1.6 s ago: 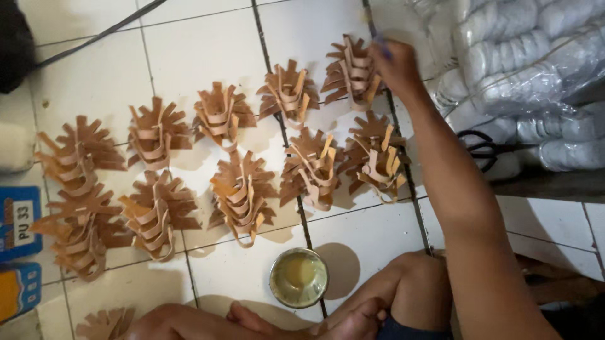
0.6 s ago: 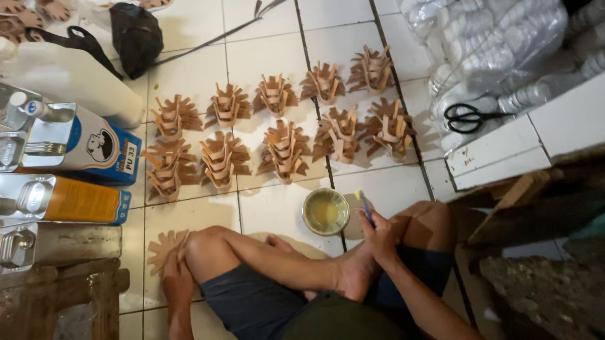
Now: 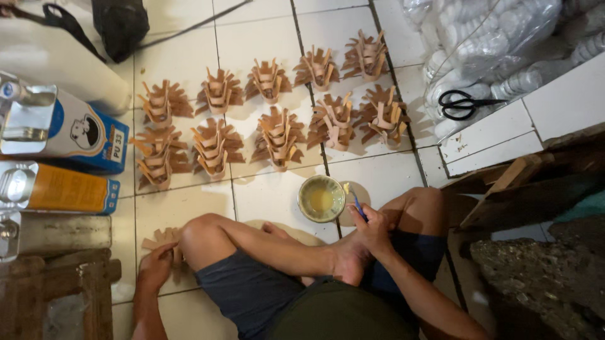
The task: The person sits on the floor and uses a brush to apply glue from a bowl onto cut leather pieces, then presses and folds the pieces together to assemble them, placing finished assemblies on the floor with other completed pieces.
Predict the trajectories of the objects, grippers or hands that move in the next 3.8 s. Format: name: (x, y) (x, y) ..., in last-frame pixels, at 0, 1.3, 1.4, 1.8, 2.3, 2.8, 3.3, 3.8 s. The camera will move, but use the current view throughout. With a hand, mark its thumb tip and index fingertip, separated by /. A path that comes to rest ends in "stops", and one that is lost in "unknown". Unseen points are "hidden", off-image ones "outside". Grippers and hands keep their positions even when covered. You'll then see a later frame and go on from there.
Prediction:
blue glue toothbrush: (356, 202) (323, 240) (347, 213) (417, 116) (427, 117) (388, 164) (318, 217) (316, 233)
tan leather sandal upper with fanned strips: (166, 249) (296, 272) (279, 259) (222, 235) (229, 239) (260, 231) (294, 246) (300, 269)
left hand: (171, 244)/(176, 236) (293, 265)/(292, 260) (274, 259)/(270, 256) (225, 243)/(221, 240) (230, 248)/(228, 244) (261, 243)/(258, 237) (296, 254)/(290, 248) (294, 253)/(301, 253)
right hand: (351, 209)/(351, 206) (316, 247)/(311, 242) (345, 216)/(342, 223) (403, 120)/(415, 120) (413, 121)/(414, 131) (374, 167)/(373, 169) (308, 231)/(306, 231) (309, 239)/(310, 231)

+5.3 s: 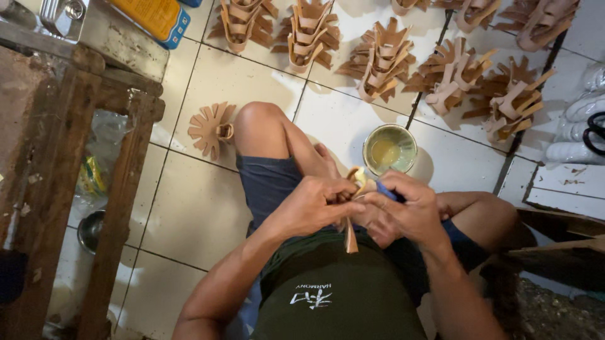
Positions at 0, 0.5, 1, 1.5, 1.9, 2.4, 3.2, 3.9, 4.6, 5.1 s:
blue glue toothbrush: (380, 189) (431, 172) (410, 155) (403, 153) (566, 228) (424, 169) (406, 187) (425, 185) (437, 166) (434, 186)
tan leather sandal upper with fanned strips: (354, 200) (386, 196) (360, 174) (320, 167) (336, 174) (366, 201) (360, 202) (366, 202) (366, 208) (367, 208)
left hand: (360, 208)/(356, 198) (363, 208)/(375, 198) (345, 177)/(347, 162) (317, 168)/(315, 155) (329, 154)/(333, 140) (371, 178)/(378, 160) (367, 181)/(374, 163) (361, 200)/(372, 183) (362, 210)/(374, 194) (368, 206)/(386, 196)
right hand: (367, 198)/(374, 191) (407, 188)/(403, 190) (412, 169)/(408, 159) (420, 171)/(420, 164) (549, 209)/(544, 202) (434, 187)/(435, 171) (424, 203)/(429, 187) (440, 201)/(441, 188) (443, 186)/(445, 171) (442, 199)/(442, 184)

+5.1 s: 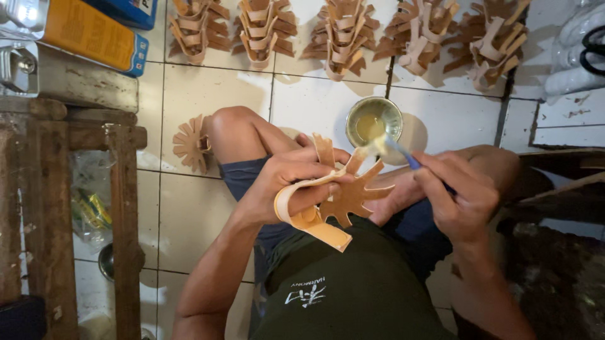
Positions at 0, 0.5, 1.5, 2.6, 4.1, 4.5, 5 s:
blue glue toothbrush: (405, 155) (407, 168) (435, 142) (404, 141) (406, 157) (421, 161) (392, 142)
tan leather sandal upper with fanned strips: (335, 194) (331, 190) (350, 186) (313, 186) (324, 174) (319, 167) (327, 172)
left hand: (336, 191)/(351, 177) (321, 186)/(344, 179) (329, 175)/(343, 165) (321, 184)/(330, 148) (331, 169)/(345, 151) (327, 155)/(338, 136) (331, 163)/(346, 147)
right hand: (416, 166)/(412, 151) (428, 173)/(424, 157) (399, 159)/(400, 159) (407, 155)/(407, 141) (419, 167)/(414, 150) (430, 168)/(429, 155) (412, 163)/(411, 148)

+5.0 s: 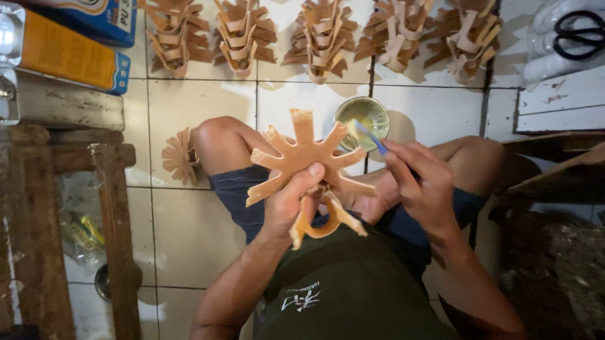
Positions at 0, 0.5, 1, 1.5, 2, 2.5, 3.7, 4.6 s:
blue glue toothbrush: (373, 140) (379, 161) (376, 137) (360, 132) (429, 133) (407, 117) (366, 157) (354, 155)
tan leather sandal upper with fanned strips: (310, 175) (301, 159) (302, 160) (293, 169) (295, 166) (311, 174) (290, 153) (294, 156)
left hand: (313, 166)/(328, 149) (291, 142)/(324, 147) (289, 143)/(319, 150) (292, 164)/(306, 162) (296, 164)/(311, 167) (319, 179)/(337, 180) (319, 168)/(315, 130) (312, 161)/(320, 156)
right hand: (395, 159)/(393, 145) (396, 172)/(394, 163) (390, 155)/(391, 144) (368, 140)/(368, 140) (438, 146)/(440, 145) (419, 135)/(419, 124) (382, 169)/(378, 158) (369, 167)/(366, 159)

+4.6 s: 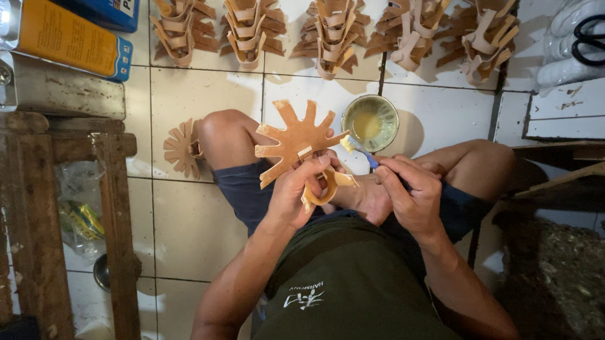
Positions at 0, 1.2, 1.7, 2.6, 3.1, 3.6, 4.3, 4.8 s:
blue glue toothbrush: (365, 155) (356, 156) (359, 156) (365, 158) (372, 158) (370, 169) (375, 158) (408, 151)
tan leather sandal upper with fanned strips: (303, 153) (306, 154) (298, 157) (284, 152) (273, 148) (279, 152) (281, 157) (298, 152)
left hand: (322, 159)/(329, 154) (322, 159)/(328, 152) (329, 174)/(325, 141) (315, 165)/(309, 132) (313, 162)/(292, 115) (326, 163)/(299, 115) (327, 169)/(304, 127) (304, 144)/(325, 136)
right hand: (380, 167)/(377, 159) (371, 169)/(368, 160) (375, 169)/(370, 161) (380, 170)/(377, 162) (387, 173)/(382, 163) (387, 177)/(383, 166) (393, 164)/(392, 152) (408, 165)/(397, 158)

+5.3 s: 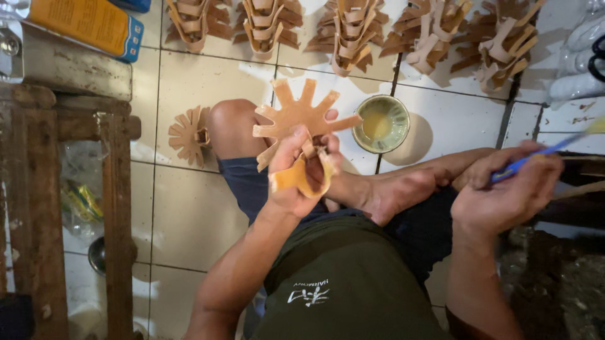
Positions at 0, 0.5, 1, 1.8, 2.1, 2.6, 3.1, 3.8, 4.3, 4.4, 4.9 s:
blue glue toothbrush: (539, 156) (343, 216) (346, 173) (468, 35) outside outside (400, 141) (476, 140) (476, 133) (477, 129) (486, 125)
tan leather sandal upper with fanned strips: (303, 138) (320, 136) (317, 123) outside outside outside outside outside outside outside outside
left hand: (300, 129)/(331, 123) (313, 124)/(353, 124) (316, 140)/(345, 125) (268, 102)/(264, 120) (271, 103)/(264, 123) (273, 103)/(265, 120) (268, 96)/(265, 106) outside outside outside outside
right hand: (528, 167)/(508, 163) (343, 209)/(341, 189) (348, 177)/(347, 162) (438, 44)/(435, 51) outside outside (399, 142)/(402, 137) (470, 138)/(480, 154) (468, 132)/(476, 142) (470, 127)/(477, 139) (479, 124)/(487, 138)

